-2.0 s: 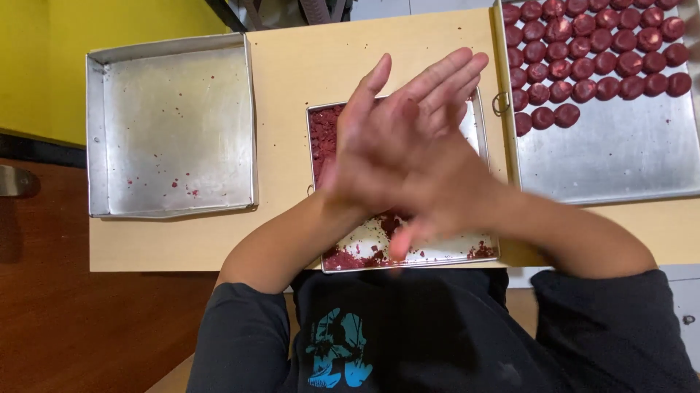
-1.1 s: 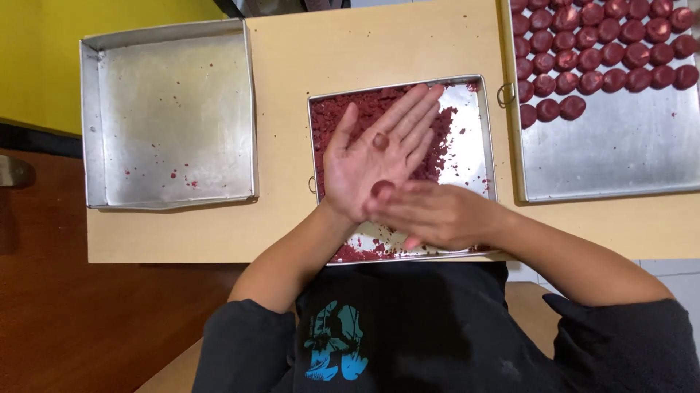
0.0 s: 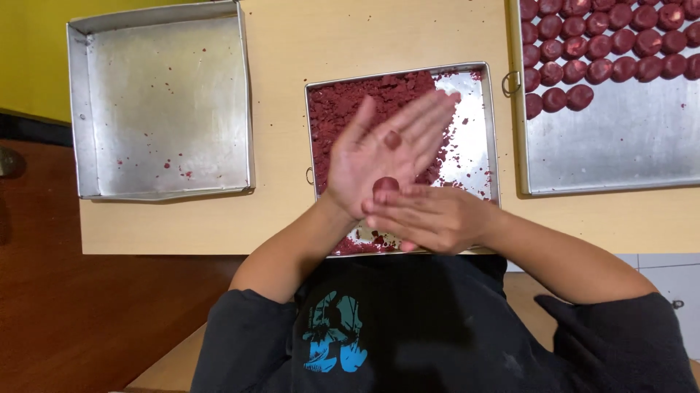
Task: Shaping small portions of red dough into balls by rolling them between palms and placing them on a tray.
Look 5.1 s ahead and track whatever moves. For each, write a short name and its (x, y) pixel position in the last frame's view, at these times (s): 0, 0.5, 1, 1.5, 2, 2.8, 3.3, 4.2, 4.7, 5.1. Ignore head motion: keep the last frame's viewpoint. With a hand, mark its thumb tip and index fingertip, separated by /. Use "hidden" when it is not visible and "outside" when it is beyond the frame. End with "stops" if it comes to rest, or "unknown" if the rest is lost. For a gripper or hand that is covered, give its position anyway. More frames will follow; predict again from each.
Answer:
red dough ball: (386, 189) (393, 171) (399, 151) (386, 174) (382, 172) (390, 168) (382, 172) (386, 169) (396, 182) (613, 72)
left hand: (367, 102)/(443, 94) (371, 107)/(450, 104) (354, 97)/(429, 89) (364, 101)/(438, 90) (378, 104)/(439, 92) (376, 101)/(444, 83) (379, 103)/(439, 80) (359, 98)/(431, 76) (377, 107)/(438, 87) (382, 118)/(434, 90)
right hand: (397, 242)/(377, 210) (410, 211)/(390, 170) (406, 205)/(386, 170) (414, 202)/(384, 166) (420, 204)/(385, 160) (406, 224)/(383, 169) (409, 209)/(380, 158) (397, 215)/(375, 174) (384, 186)/(387, 154) (579, 81)/(613, 57)

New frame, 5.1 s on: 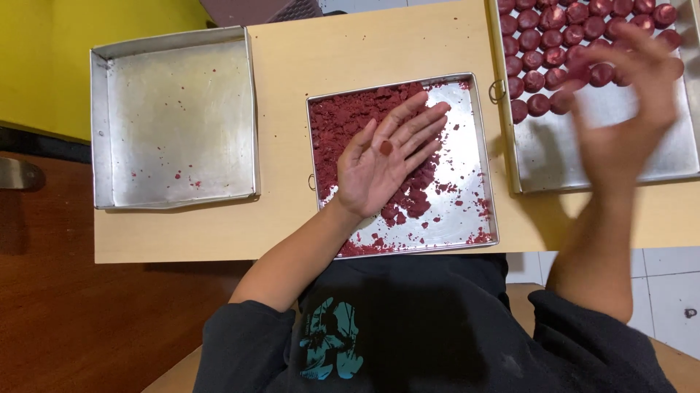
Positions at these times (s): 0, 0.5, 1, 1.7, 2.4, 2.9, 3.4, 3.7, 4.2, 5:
red dough ball: (577, 69) (594, 98) (580, 98) stops
red dough portion: hidden hidden hidden (423, 128) (423, 134) (431, 144) (456, 112) (439, 137) (433, 122) (423, 121)
left hand: (374, 119)/(421, 94) (364, 128)/(394, 100) (346, 117)/(354, 91) (427, 145)/(418, 111) (411, 128)/(408, 104) (421, 140)/(424, 121) (399, 126)/(410, 107) (402, 132)/(414, 108) (387, 129)/(404, 110) (375, 127)/(387, 100)
right hand: (553, 81)/(580, 58) (583, 107)/(606, 88) (489, 118)/(487, 96) (423, 136)/(416, 116) (415, 147)/(412, 112) (429, 142)/(423, 130) (441, 117)/(442, 104) (429, 133)/(422, 128) (431, 124)/(423, 113) (431, 132)/(420, 96)

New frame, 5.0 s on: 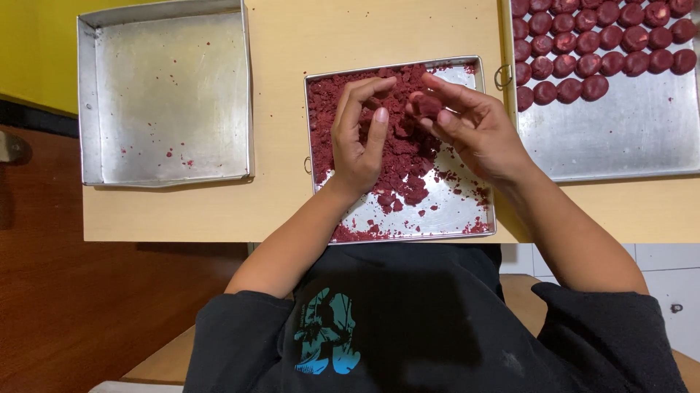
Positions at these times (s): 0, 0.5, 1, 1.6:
red dough portion: (428, 106) (428, 122) (413, 126) (380, 108)
left hand: (378, 109)/(391, 81) (375, 109)/(390, 81) (381, 99)/(398, 62) (379, 25)/(449, 5)
right hand: (436, 118)/(426, 79) (427, 132)/(415, 106) (415, 145)/(402, 112) (382, 117)/(375, 104)

